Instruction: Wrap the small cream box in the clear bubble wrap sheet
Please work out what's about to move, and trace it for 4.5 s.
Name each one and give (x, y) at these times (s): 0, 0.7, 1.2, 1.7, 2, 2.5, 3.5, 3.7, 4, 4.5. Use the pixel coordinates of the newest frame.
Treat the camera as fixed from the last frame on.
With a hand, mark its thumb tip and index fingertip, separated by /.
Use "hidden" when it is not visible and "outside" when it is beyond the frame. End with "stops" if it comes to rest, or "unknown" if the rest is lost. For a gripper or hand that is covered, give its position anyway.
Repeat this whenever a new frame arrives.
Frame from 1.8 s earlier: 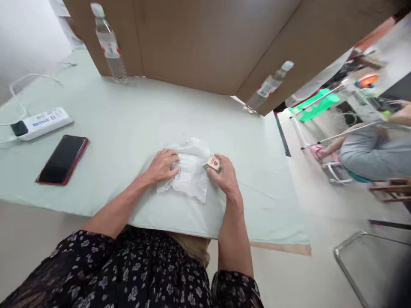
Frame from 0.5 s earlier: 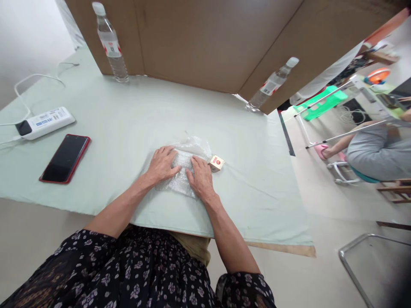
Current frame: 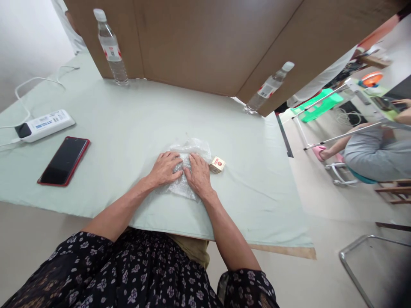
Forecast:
small cream box: (218, 164) (218, 164) (218, 164) (217, 163) (203, 161) (186, 166) stops
clear bubble wrap sheet: (184, 169) (183, 165) (185, 165) (187, 166) (185, 165) (187, 164) (187, 163) (187, 158) (187, 153) (189, 154)
left hand: (181, 171)/(183, 164) (174, 136)/(173, 141) (179, 166)/(182, 156) (172, 172)/(175, 156) (175, 177)/(178, 157) (174, 177)/(179, 158) (175, 174)/(177, 158) (179, 185)/(182, 166) (183, 164)/(180, 165) (187, 162)/(180, 164)
right hand: (185, 167)/(187, 156) (184, 168)/(187, 157) (185, 167)/(187, 157) (211, 165)/(218, 155) (195, 166)/(200, 154) (186, 172)/(188, 158) (188, 188)/(183, 186) (191, 176)/(188, 175) (191, 163)/(191, 165) (191, 163)/(192, 165)

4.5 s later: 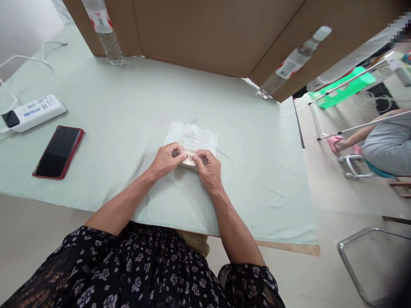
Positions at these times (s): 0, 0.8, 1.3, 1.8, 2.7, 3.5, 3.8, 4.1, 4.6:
clear bubble wrap sheet: (191, 145) (190, 144) (190, 147) (189, 147) (199, 147) (201, 150) (201, 149) (199, 147) (196, 143)
left hand: (188, 155)/(181, 157) (188, 155)/(182, 157) (168, 153)/(168, 148) (173, 154)/(161, 160) (179, 159)/(187, 162) (188, 159)/(192, 159) (189, 158)/(193, 158) stops
right hand: (194, 156)/(194, 158) (186, 166)/(183, 160) (184, 164)/(181, 157) (185, 163)/(181, 154) (193, 165)/(188, 162) (207, 160)/(216, 154) (203, 159)/(216, 147) (203, 157)/(213, 142) (196, 154)/(201, 139)

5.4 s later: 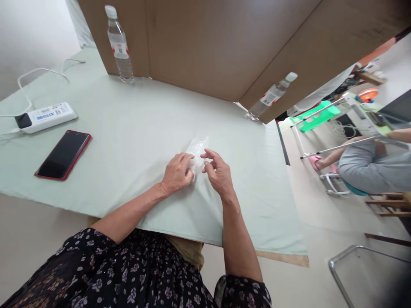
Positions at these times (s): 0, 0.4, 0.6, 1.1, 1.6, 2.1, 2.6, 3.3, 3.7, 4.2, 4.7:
clear bubble wrap sheet: (196, 156) (195, 155) (196, 156) (196, 158) (197, 157) (197, 160) (194, 158) (191, 162) (190, 170) (190, 171) (192, 174)
left hand: (188, 169)/(195, 158) (188, 169)/(192, 160) (188, 169)/(192, 160) (188, 168)/(195, 163) (187, 168)/(196, 163) (188, 169)/(197, 164) (188, 169)/(196, 164) (189, 167)/(186, 151) (188, 168)/(191, 163) (186, 175)/(193, 165) (190, 173)/(188, 170)
right hand: (206, 162)/(202, 149) (201, 160)/(192, 150) (204, 157)/(194, 149) (204, 151)/(197, 144) (208, 152)/(206, 146) (200, 147)/(202, 146) (198, 142)/(200, 142) (196, 154)/(198, 156) (190, 176)/(188, 178) (190, 177)/(186, 179) (190, 178)/(192, 174)

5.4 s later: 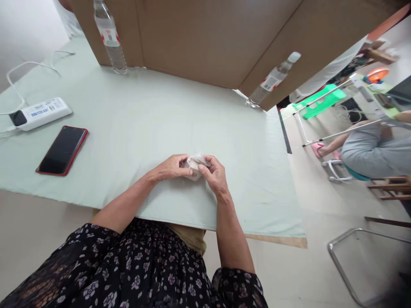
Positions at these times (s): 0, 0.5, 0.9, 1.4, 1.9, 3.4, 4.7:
small cream box: (195, 169) (194, 170) (191, 173) (190, 174) (191, 177) (192, 177) (188, 171)
clear bubble wrap sheet: (195, 166) (196, 167) (192, 169) (192, 171) (191, 174) (192, 174) (188, 171)
left hand: (193, 173)/(193, 167) (192, 175)/(196, 167) (192, 175)/(195, 165) (192, 176)/(194, 168) (193, 175)/(193, 171) (193, 178)/(194, 169) (192, 161)/(190, 166)
right hand: (198, 164)/(198, 159) (201, 163)/(201, 157) (196, 166)/(196, 157) (196, 166)/(196, 159) (196, 166)/(195, 160) (196, 164)/(194, 164) (194, 166)/(188, 164)

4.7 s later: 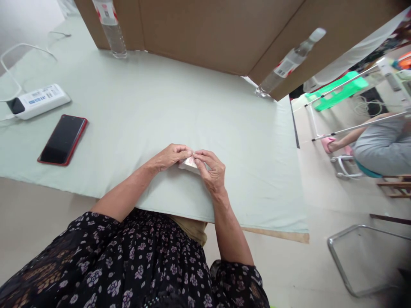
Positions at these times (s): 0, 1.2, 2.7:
left hand: (195, 153)/(192, 158) (191, 149)/(191, 154) (185, 148)/(187, 151)
right hand: (197, 159)/(191, 156) (189, 164)/(193, 151) (188, 162)/(185, 151)

